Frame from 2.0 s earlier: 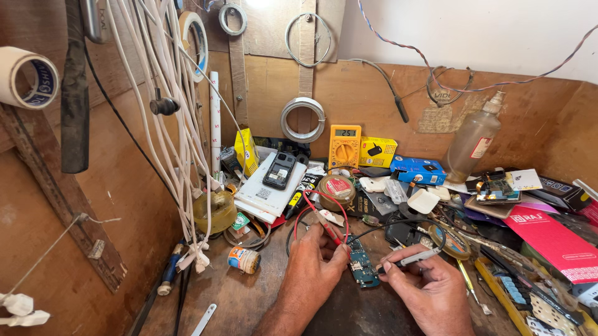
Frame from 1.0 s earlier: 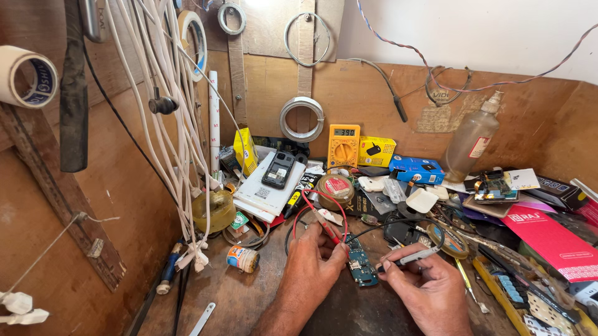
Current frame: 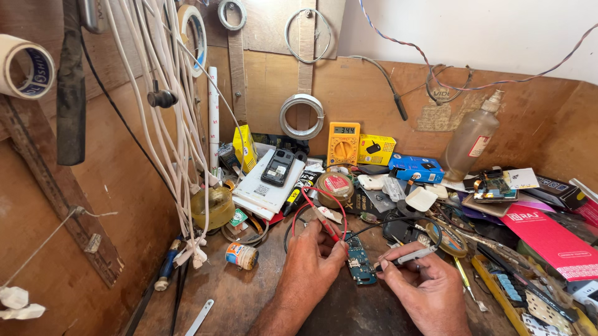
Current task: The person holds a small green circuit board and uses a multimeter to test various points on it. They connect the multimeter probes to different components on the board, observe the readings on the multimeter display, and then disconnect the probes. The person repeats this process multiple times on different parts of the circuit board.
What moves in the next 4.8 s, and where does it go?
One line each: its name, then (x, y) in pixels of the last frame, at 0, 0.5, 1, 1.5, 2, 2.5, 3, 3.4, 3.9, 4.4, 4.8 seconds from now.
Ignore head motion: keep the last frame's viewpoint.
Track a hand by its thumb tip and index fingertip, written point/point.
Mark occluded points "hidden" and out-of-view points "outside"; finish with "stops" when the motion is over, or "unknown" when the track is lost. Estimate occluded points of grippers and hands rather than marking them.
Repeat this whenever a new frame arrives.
small green circuit board: (360, 262) (360, 262) (360, 262) (360, 262) (360, 262) (360, 262) (358, 256) (383, 235) (369, 241) (367, 244) (365, 246)
red multimeter probe: (325, 223) (324, 223) (323, 222) (311, 221) (318, 220) (337, 228) (291, 221) (287, 226) (281, 232) stops
black multimeter probe with grey sleeve: (405, 259) (403, 258) (402, 258) (401, 242) (400, 240) (354, 238) (298, 223) stops
left hand: (344, 244)/(336, 237) (344, 243)/(337, 236) (341, 241)/(334, 235) (326, 232)/(320, 223) (334, 235)/(329, 222) (357, 240)/(348, 228) (302, 219)/(282, 196) (315, 227)/(307, 186) (335, 250)/(343, 218) (339, 251)/(343, 225) (340, 250)/(340, 226)
right hand: (386, 267)/(387, 260) (385, 267)/(387, 259) (383, 266)/(385, 259) (389, 256)/(392, 236) (388, 255)/(392, 232) (370, 266)/(368, 241) (343, 275)/(368, 245) (379, 254)/(405, 229) (378, 260)/(391, 232) (377, 262)/(389, 234) (370, 265)/(384, 232)

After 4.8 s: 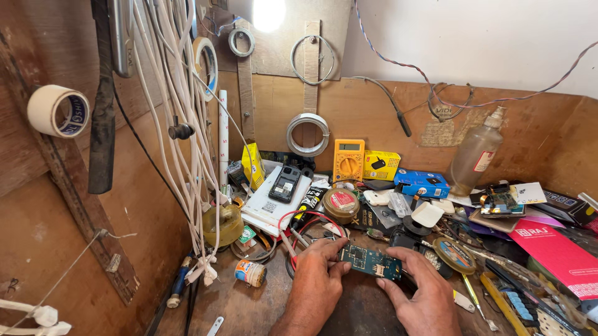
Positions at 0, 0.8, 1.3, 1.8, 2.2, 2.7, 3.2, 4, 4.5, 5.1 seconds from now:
right hand: (377, 280)/(390, 248) (383, 281)/(392, 248) (382, 277)/(392, 245) (382, 276)/(391, 248) (381, 277)/(391, 247) (382, 277)/(393, 244) (382, 275)/(396, 240) stops

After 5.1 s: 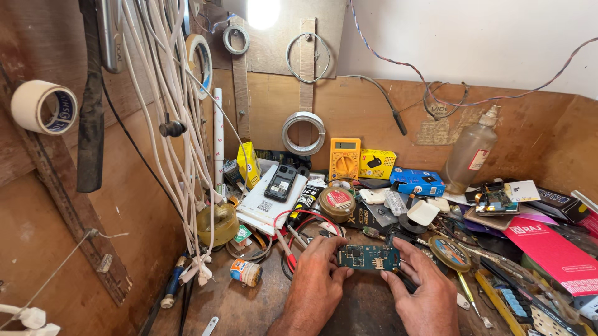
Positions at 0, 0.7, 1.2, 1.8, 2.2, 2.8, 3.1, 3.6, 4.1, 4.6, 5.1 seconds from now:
small green circuit board: (369, 258) (372, 256) (368, 260) (372, 264) (372, 279) stops
red multimeter probe: (286, 248) (286, 248) (286, 248) (286, 248) (286, 248) (285, 239) (284, 234) (284, 226) (314, 240) (319, 245) (380, 240)
black multimeter probe with grey sleeve: (298, 239) (298, 239) (298, 239) (298, 239) (305, 246) (314, 256) (314, 258) (315, 256) (411, 243) (435, 244) (355, 138)
left hand: (350, 272)/(345, 241) (369, 287)/(347, 265) (375, 294)/(346, 265) (384, 307)/(351, 282) (335, 239)/(325, 244) (297, 259)/(286, 234) (299, 256)/(284, 226) (292, 250)/(279, 205) (325, 243)/(322, 225) (328, 236)/(322, 230) (377, 251)/(374, 235)
right hand: (384, 274)/(396, 238) (395, 268)/(402, 240) (385, 266)/(389, 242) (385, 268)/(388, 243) (385, 266)/(383, 247) (402, 262)/(401, 252) (387, 262)/(387, 249) (319, 266)/(314, 246) (398, 258)/(398, 256) (414, 252)/(412, 248) (374, 165)/(369, 176)

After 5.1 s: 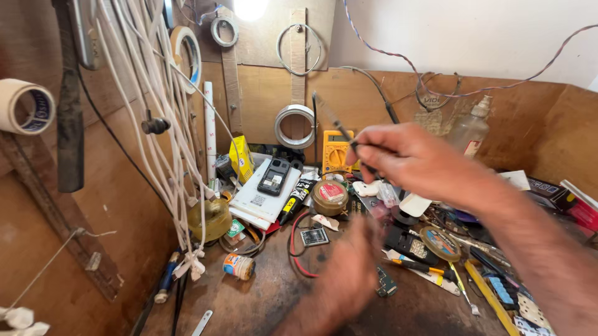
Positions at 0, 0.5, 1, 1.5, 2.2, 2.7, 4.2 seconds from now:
red multimeter probe: (370, 233) (316, 221) (328, 221) (325, 222) (334, 222) (330, 225) (326, 224)
black multimeter probe with grey sleeve: (344, 132) (382, 232) (403, 232) (381, 232) (401, 250) (391, 249) (390, 252)
left hand: (368, 244)/(366, 229) (315, 210)/(315, 211) (335, 227)/(331, 219) (333, 228)/(328, 218) (345, 233)/(342, 227) (341, 230)/(334, 226) (339, 232)/(333, 233)
right hand: (364, 159)/(359, 169) (387, 253)/(396, 253) (394, 251)/(394, 252) (382, 250)/(377, 252) (385, 255)/(383, 250) (371, 257)/(372, 253) (369, 257)/(369, 256)

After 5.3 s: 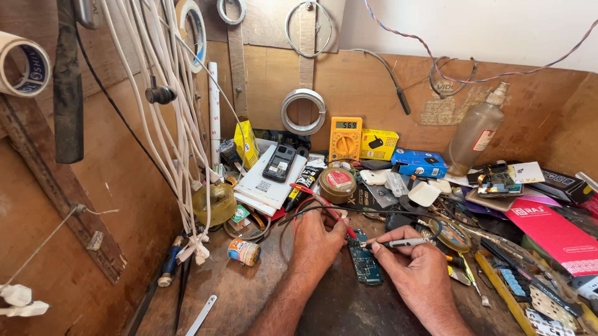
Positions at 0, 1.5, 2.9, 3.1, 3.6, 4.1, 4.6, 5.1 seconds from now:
red multimeter probe: (334, 214) (332, 211) (293, 191) (294, 192) (346, 253) (329, 217) (329, 212) (332, 219)
black multimeter probe with grey sleeve: (399, 243) (398, 243) (302, 187) (304, 188) (368, 226) (406, 214) (394, 224) (396, 244)
left hand: (346, 221)/(338, 221) (346, 220)/(338, 221) (309, 190)/(302, 202) (316, 192)/(309, 203) (367, 220)/(365, 219) (339, 197)/(341, 189) (333, 210)/(332, 204) (341, 221)/(337, 214)
right hand: (376, 247)/(376, 247) (376, 247)/(376, 247) (358, 257)/(377, 240) (359, 270)/(372, 233) (373, 251)/(381, 227) (402, 236)/(394, 227) (385, 247)/(385, 235) (377, 255)/(376, 247)

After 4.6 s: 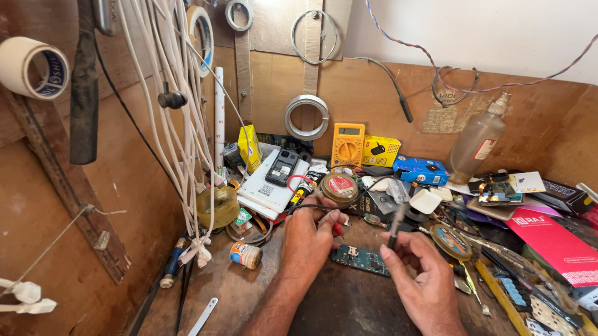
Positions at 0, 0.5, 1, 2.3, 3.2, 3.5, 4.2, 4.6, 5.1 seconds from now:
red multimeter probe: (331, 217) (333, 223) (334, 223) (333, 223) (333, 223) (332, 223) (333, 221) (349, 220) (310, 211)
black multimeter probe with grey sleeve: (395, 230) (396, 250) (395, 249) (395, 253) (394, 253) (393, 253) (396, 251) (386, 230) (302, 198)
left hand: (335, 215)/(334, 209) (343, 225)/(339, 219) (341, 227)/(338, 224) (340, 226)/(337, 222) (340, 226)/(336, 221) (340, 227)/(338, 225) (340, 227)/(339, 228) (362, 231)/(358, 214) (319, 195)/(318, 204)
right hand: (385, 253)/(386, 240) (378, 260)/(376, 252) (376, 256)/(374, 255) (374, 261)/(374, 256) (374, 262)/(373, 255) (374, 263)/(373, 256) (375, 259)/(376, 254) (382, 252)/(381, 232) (373, 257)/(377, 241)

